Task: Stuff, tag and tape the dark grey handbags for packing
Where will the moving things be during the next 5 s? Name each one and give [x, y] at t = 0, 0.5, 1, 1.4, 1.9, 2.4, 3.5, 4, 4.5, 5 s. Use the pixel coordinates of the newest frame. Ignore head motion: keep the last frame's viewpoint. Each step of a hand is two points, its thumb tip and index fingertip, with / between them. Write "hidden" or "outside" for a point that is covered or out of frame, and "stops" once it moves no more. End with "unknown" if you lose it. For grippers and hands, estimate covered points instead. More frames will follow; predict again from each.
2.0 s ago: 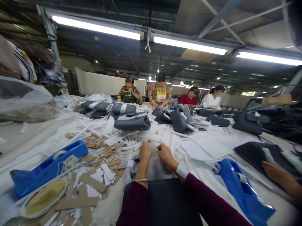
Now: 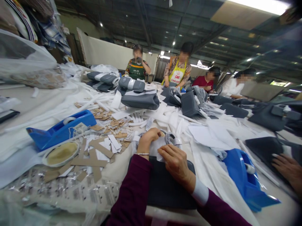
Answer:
translucent white wrapping strip: [159, 149] [160, 159] [162, 156] [164, 159] [164, 186] [166, 192] [163, 174] [163, 172] [168, 176] [165, 178]
right hand: [166, 154]/[159, 153] [164, 172]/[156, 169] [157, 197]/[155, 179] [160, 200]/[156, 184] outside outside [161, 178]/[163, 173] [163, 178]/[163, 168] [291, 183]/[278, 176] [280, 179]/[279, 184]

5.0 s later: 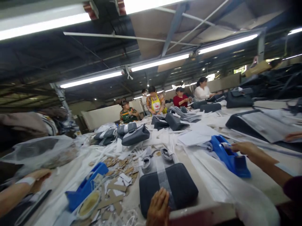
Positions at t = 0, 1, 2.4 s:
right hand: [226, 142]/[230, 146] [245, 176]/[244, 181] [158, 186]/[159, 187]

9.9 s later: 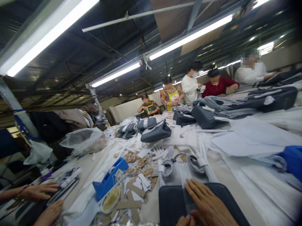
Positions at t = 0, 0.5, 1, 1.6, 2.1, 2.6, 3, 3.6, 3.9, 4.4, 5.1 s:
dark grey handbag: [196, 204] [196, 204] [196, 204] [196, 204] [196, 204] [196, 204] [196, 204] [196, 204] [201, 211] [202, 213] outside
translucent white wrapping strip: [188, 191] [190, 200] [192, 203] [190, 209] [190, 209] [190, 209] [190, 209] [190, 209] [193, 216] [195, 221] outside
right hand: [202, 204]/[186, 186] [191, 194]/[187, 187] [221, 176]/[214, 171] [233, 198]/[225, 187] [233, 198]/[225, 188] [234, 200]/[225, 188] [235, 200]/[225, 188] [236, 199]/[225, 187] [236, 197]/[226, 188] [227, 190]/[218, 193] [241, 218]/[231, 216]

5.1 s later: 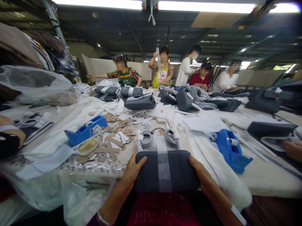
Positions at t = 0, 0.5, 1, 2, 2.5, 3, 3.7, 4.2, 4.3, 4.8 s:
dark grey handbag: [166, 170] [164, 171] [177, 164] [179, 154] [175, 153] [173, 151] [183, 156] [182, 156] [180, 155] [180, 158]
translucent white wrapping strip: [164, 170] [167, 169] [176, 161] hidden hidden hidden hidden hidden hidden hidden
white protective sheet: hidden hidden hidden hidden hidden hidden [206, 166] [196, 162] [196, 163] [202, 160]
left hand: [148, 157]/[144, 153] [146, 154]/[139, 146] [195, 146]/[200, 147] [188, 146]/[194, 142] [185, 147]/[184, 149] [184, 148]/[182, 149] [188, 139]/[186, 145] stops
right hand: [190, 156]/[183, 156] [190, 154]/[183, 152] [190, 159]/[191, 151] [189, 152]/[193, 141] [190, 143]/[183, 137] [175, 112]/[171, 111] [193, 145]/[187, 137] [181, 139]/[175, 135] [180, 139]/[175, 134] [207, 164]/[197, 157]

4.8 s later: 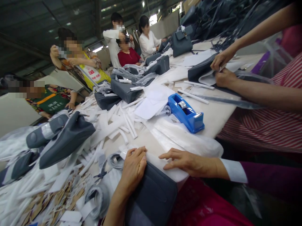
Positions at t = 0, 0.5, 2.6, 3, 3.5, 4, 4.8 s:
dark grey handbag: [149, 195] [147, 197] outside outside outside outside outside
white protective sheet: [170, 169] [158, 164] hidden hidden outside outside outside
right hand: [177, 167]/[164, 171] [164, 172]/[162, 167] outside outside outside outside outside

